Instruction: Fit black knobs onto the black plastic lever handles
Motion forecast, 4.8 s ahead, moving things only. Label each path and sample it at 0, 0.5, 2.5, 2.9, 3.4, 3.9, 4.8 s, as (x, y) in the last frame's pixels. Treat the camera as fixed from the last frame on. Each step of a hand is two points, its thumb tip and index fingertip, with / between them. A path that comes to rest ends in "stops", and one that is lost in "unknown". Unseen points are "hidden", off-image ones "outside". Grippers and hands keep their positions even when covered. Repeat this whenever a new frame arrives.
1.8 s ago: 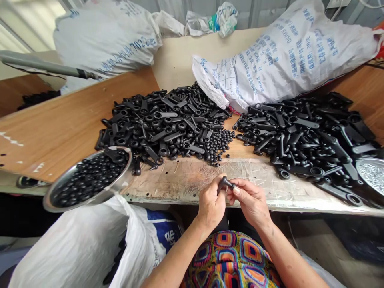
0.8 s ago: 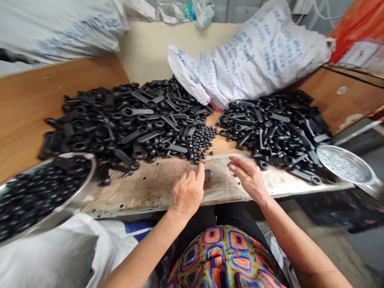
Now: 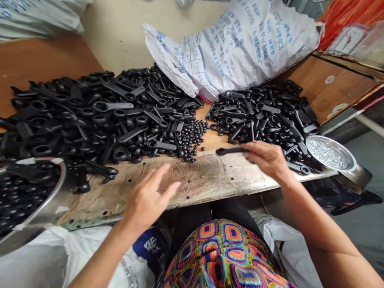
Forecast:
black plastic lever handle: (232, 150) (220, 118) hidden hidden hidden hidden hidden
black plastic lever handle: hidden hidden hidden hidden (173, 144) (197, 169) (203, 176)
small black round knob: hidden hidden hidden (204, 144) (206, 144) (212, 168) (212, 176)
left hand: (175, 183)/(170, 166) (115, 191)/(110, 177) (57, 187)/(89, 172) (158, 151)/(167, 147) (177, 153)/(181, 150) (199, 172)/(205, 164) (199, 181)/(195, 166)
right hand: (245, 155)/(239, 149) (225, 120)/(226, 121) (202, 151)/(201, 151) (207, 143)/(201, 143) (208, 146)/(202, 144) (214, 168)/(208, 166) (215, 170)/(211, 174)

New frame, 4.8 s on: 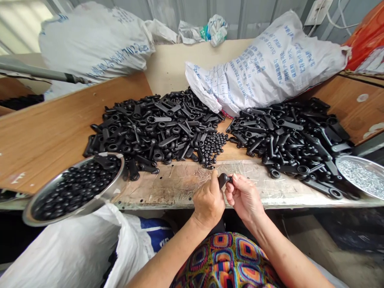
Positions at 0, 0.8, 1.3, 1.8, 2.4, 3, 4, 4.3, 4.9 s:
black plastic lever handle: hidden hidden (152, 172) (197, 166) (223, 156) (224, 165) (218, 175) (219, 172) (222, 172)
small black round knob: hidden hidden hidden hidden (238, 162) (232, 170) (224, 177) (227, 177) (231, 171)
left hand: (218, 184)/(216, 170) (150, 167)/(150, 170) (148, 173)/(154, 161) (202, 171)/(195, 176) (225, 163)/(229, 155) (216, 172)/(223, 157) (213, 181)/(215, 167) (214, 178)/(219, 165) (220, 175)/(218, 158)
right hand: (234, 175)/(230, 179) (287, 115)/(289, 110) unknown

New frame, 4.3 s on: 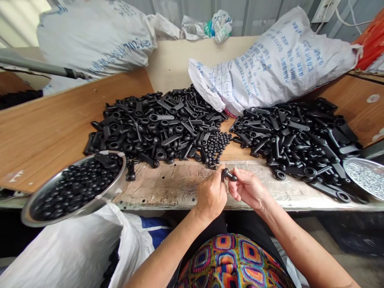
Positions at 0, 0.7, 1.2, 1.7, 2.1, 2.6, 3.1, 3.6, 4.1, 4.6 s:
black plastic lever handle: (225, 174) (229, 174) (300, 125) hidden hidden hidden hidden hidden hidden hidden
left hand: (219, 180)/(224, 166) (225, 176)/(223, 158) (161, 155)/(156, 151) (198, 169)/(204, 143) (204, 168)/(209, 147) (198, 175)/(205, 150) (181, 175)/(186, 151) (177, 169)/(181, 155) (142, 174)/(154, 160) (157, 167)/(164, 153)
right hand: (235, 170)/(233, 180) (242, 168)/(236, 170) (304, 127)/(306, 123) (246, 168)/(242, 162) (244, 182)/(240, 178) (244, 184)/(240, 180) (244, 185)/(240, 180) (244, 182)/(239, 181) (228, 176)/(223, 174) (218, 167)/(217, 168)

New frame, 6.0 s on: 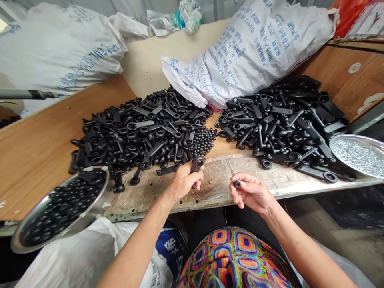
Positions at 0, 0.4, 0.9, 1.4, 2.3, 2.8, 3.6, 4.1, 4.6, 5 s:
black plastic lever handle: (197, 165) (215, 181) (192, 187) (212, 230) (204, 212) (211, 210) (226, 183) hidden hidden hidden
small black round knob: (237, 184) (233, 183) (209, 204) (219, 209) (213, 197) (217, 200) hidden hidden hidden hidden
black plastic lever handle: (140, 171) (140, 171) (140, 171) (140, 171) (140, 171) (140, 171) (140, 171) (140, 169) (182, 178) (194, 181)
left hand: (202, 175)/(204, 173) (220, 187)/(222, 187) (198, 187)/(202, 179) (207, 256)/(217, 230) (201, 205)/(211, 193) (207, 207)/(212, 193) (200, 195)/(201, 177) (151, 179)/(144, 178) (185, 195)/(190, 184) (176, 190)/(179, 179)
right hand: (240, 185)/(232, 181) (235, 185)/(230, 180) (212, 205)/(210, 205) (220, 215)/(218, 208) (215, 198)/(211, 197) (219, 200)/(215, 199) (240, 178)/(236, 176) (291, 83)/(294, 80) (223, 158)/(222, 158) (216, 149)/(213, 146)

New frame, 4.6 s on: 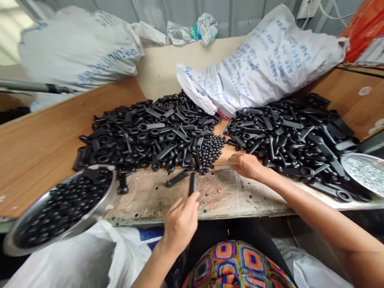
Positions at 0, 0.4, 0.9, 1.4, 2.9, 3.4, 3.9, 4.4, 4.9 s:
black plastic lever handle: (193, 184) (206, 188) (206, 188) (206, 188) (195, 220) (208, 207) (209, 206) (205, 207) (219, 209)
small black round knob: hidden hidden hidden hidden (240, 209) (237, 205) (235, 208) (234, 209) (229, 210)
left hand: (195, 202)/(200, 191) (189, 197)/(192, 186) (182, 198)/(187, 184) (182, 196)/(188, 181) (202, 237)/(206, 198) (211, 217)/(213, 189) (209, 212)/(218, 200) (209, 202)/(213, 199) (216, 208)/(221, 201)
right hand: (234, 166)/(232, 166) (225, 156)/(222, 154) (221, 157)/(221, 156) (222, 157)/(223, 157) (243, 215)/(238, 209) (240, 209)/(232, 203) (235, 214)/(231, 207) (235, 212)/(230, 208) (232, 209)/(227, 207)

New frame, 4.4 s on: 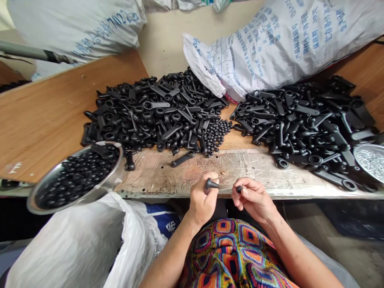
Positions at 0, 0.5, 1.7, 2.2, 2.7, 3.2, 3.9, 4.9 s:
black plastic lever handle: (210, 186) (224, 189) (247, 158) hidden hidden hidden hidden hidden
black plastic lever handle: (129, 160) (129, 160) (129, 160) (129, 160) (128, 160) (126, 160) (133, 156) (184, 169)
left hand: (214, 182)/(218, 179) (220, 188)/(225, 182) (217, 173)/(211, 152) (167, 158)/(166, 152) (158, 154)/(156, 153) (145, 173)/(145, 168) (141, 166)/(142, 167) (186, 176)/(190, 169)
right hand: (240, 191)/(235, 188) (237, 188)/(232, 187) (263, 161)/(260, 165) (309, 113)/(309, 117) (238, 155)/(236, 153) (214, 156)/(211, 161) (215, 164)/(216, 168) (227, 177)/(222, 172)

